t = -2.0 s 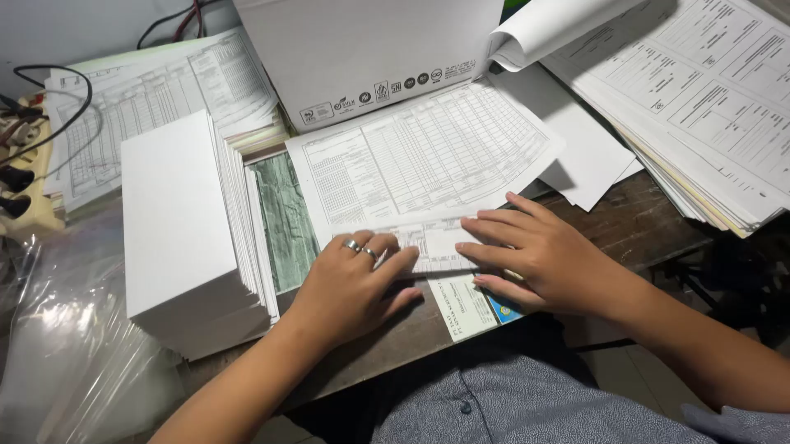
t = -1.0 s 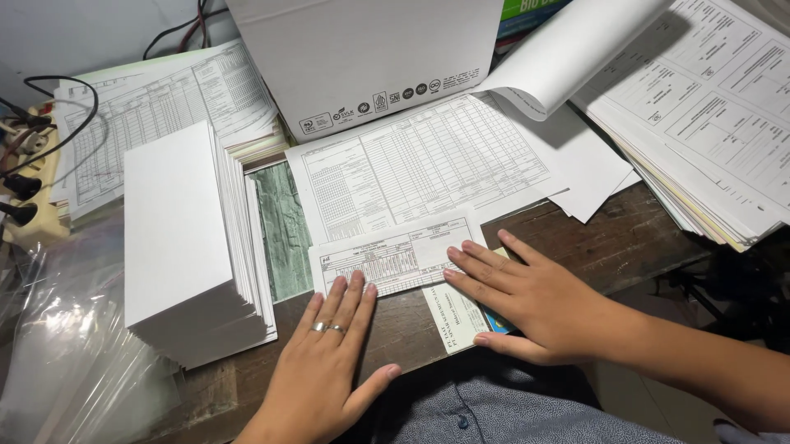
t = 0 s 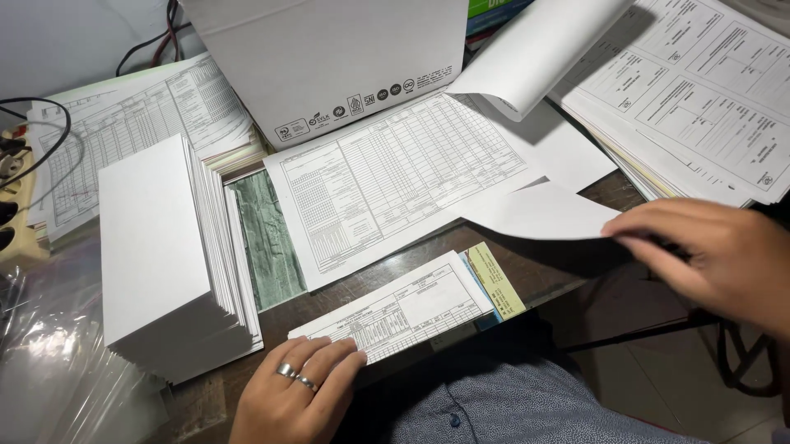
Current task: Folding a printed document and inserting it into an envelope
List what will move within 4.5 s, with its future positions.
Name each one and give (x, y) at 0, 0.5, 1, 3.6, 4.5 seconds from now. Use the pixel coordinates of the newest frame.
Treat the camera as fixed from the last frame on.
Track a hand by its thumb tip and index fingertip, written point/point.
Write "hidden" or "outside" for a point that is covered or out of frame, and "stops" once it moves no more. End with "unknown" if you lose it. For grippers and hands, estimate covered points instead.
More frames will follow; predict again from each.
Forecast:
folded printed form: (393, 314) (387, 314) (387, 314) (387, 314) (405, 300)
white envelope with patterned flap strip: (531, 210) (428, 233) (360, 205) (313, 181) (308, 202)
left hand: (365, 374)/(360, 357) (440, 340)/(432, 274) (319, 215)/(333, 229) (367, 242)/(364, 230) (335, 237)/(348, 215)
right hand: (623, 246)/(608, 235) (535, 167)/(526, 164) (433, 129)/(414, 115) (419, 43)/(388, 23) (454, 305)/(412, 283)

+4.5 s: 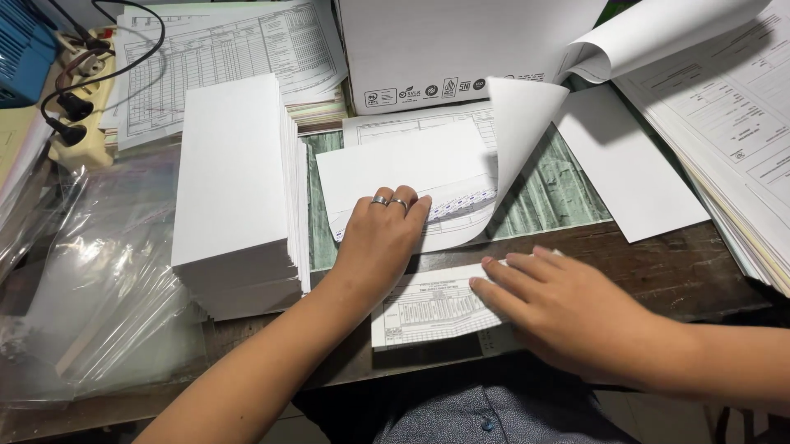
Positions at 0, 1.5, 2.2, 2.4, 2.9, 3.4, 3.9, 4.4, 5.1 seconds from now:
folded printed form: (467, 300) (510, 157) (516, 210) (519, 215) (495, 213) (478, 214) (483, 201) (472, 218) (457, 215)
white envelope with patterned flap strip: (405, 176) (452, 259) (450, 273) (450, 274) (446, 274) (451, 271) (453, 269) (445, 267) (433, 255)
left hand: (401, 219)/(421, 200) (471, 309)/(428, 232) (483, 321)/(464, 251) (484, 316)/(459, 257) (465, 269)/(464, 261) (467, 259)/(465, 255) (474, 274)/(465, 265) (466, 263)/(467, 253) (464, 246)/(453, 238)
right hand: (514, 318)/(478, 285) (518, 158)/(502, 103) (499, 187)/(488, 179) (502, 189)/(491, 180) (486, 188)/(474, 172) (468, 197)/(461, 173) (475, 185)/(468, 152) (469, 199)/(457, 172) (485, 215)/(458, 190)

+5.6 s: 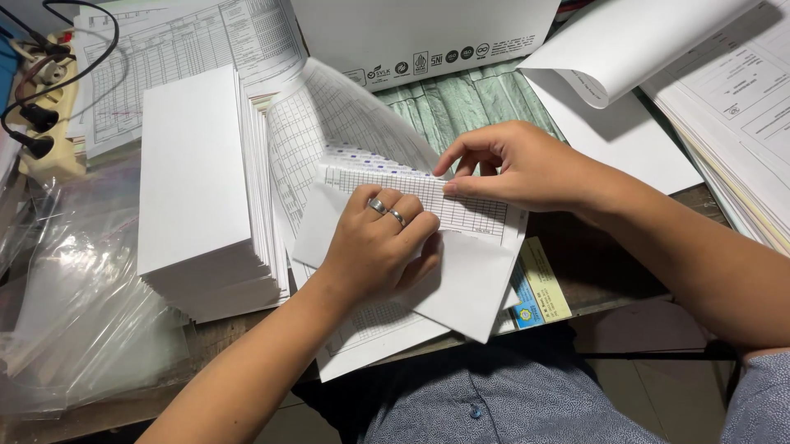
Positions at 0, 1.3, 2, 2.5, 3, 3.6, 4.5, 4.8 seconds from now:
folded printed form: (422, 203) hidden hidden hidden (425, 142) (429, 98) hidden hidden
white envelope with patterned flap strip: (407, 247) (386, 212) (390, 208) (401, 168) (395, 138) (416, 98) (431, 127) (450, 135)
left hand: (442, 240)/(423, 234) (414, 199)/(412, 198) (411, 198)/(407, 195) (394, 180)/(387, 161) (366, 154)/(368, 152) (375, 164)/(273, 107) (355, 160)/(350, 140) (357, 159)/(352, 145)
right hand: (450, 186)/(436, 174) (451, 206)/(436, 203) (447, 200)/(443, 195) (475, 148)/(465, 141) (473, 136)/(489, 134) (506, 90)/(513, 90) (508, 89)/(482, 42) (523, 87)/(520, 18)

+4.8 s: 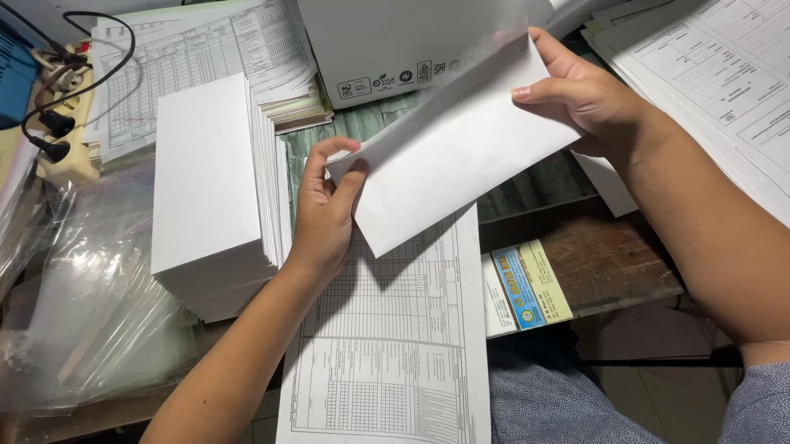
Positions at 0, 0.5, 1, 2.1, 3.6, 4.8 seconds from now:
white envelope with patterned flap strip: (451, 142) (464, 115) (318, 118) (200, 156) stops
printed form sheet: (389, 302) (389, 302) (389, 302) (395, 289) (470, 215) (442, 221)
left hand: (361, 165)/(356, 151) (386, 167)/(377, 134) (266, 148)/(264, 115) (204, 143)/(141, 108) (485, 357)/(506, 232) (491, 302)/(485, 211)
right hand: (521, 95)/(519, 29) (538, 104)/(509, 66) (430, 350)/(380, 275) (414, 333)/(370, 273) (547, 114)/(553, 67) (493, 146)/(474, 120)

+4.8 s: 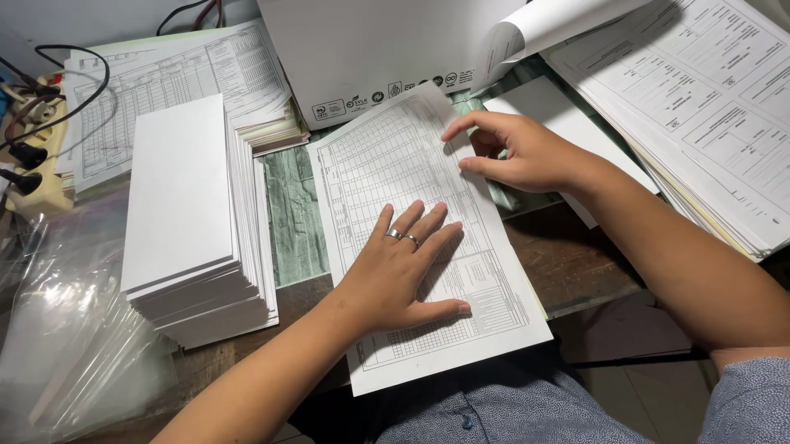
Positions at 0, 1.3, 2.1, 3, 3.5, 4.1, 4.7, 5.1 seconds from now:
printed form sheet: (420, 234) (484, 156) (460, 254) (426, 248) (424, 255) (417, 235) (392, 243) (441, 246)
left hand: (470, 310)/(460, 223) (451, 280)/(456, 271) (367, 369)/(331, 321) (452, 372)/(425, 286) (439, 420)/(467, 292) (448, 340)/(438, 287) (446, 346)/(420, 238) (411, 307)/(446, 253)
right hand: (464, 161)/(445, 138) (565, 72)/(530, 53) (435, 140)/(467, 130) (461, 158)/(443, 152) (481, 208)/(439, 206) (497, 134)/(490, 66) (508, 340)/(481, 248) (587, 283)/(546, 270)

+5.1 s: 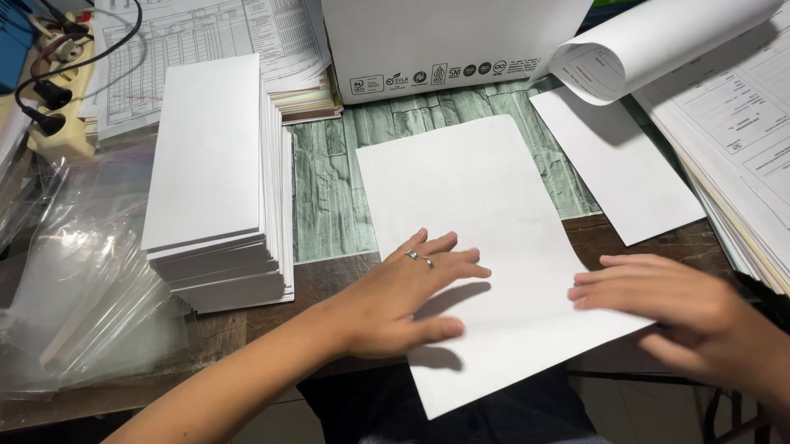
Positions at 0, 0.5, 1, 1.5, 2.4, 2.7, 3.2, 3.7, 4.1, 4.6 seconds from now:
printed form sheet: (481, 259) (479, 204) (478, 170) (446, 174) (422, 215) (446, 225) (434, 219) (435, 228) (426, 212) (448, 215)
left hand: (452, 327)/(486, 268) (504, 368)/(528, 269) (494, 326)/(511, 234) (466, 308)/(487, 233) (472, 273)/(468, 218) (463, 316)/(459, 181) (470, 266)/(445, 184) (471, 290)/(445, 177) (472, 305)/(478, 250) (477, 307)/(469, 292)
right hand: (631, 319)/(589, 299) (550, 103)/(544, 103) (560, 73)/(555, 71) (551, 137)/(512, 114) (496, 237)/(471, 235) (546, 132)/(523, 103) (509, 118)/(483, 100) (529, 123)/(507, 109) (539, 216)/(511, 200) (543, 264)/(503, 247)

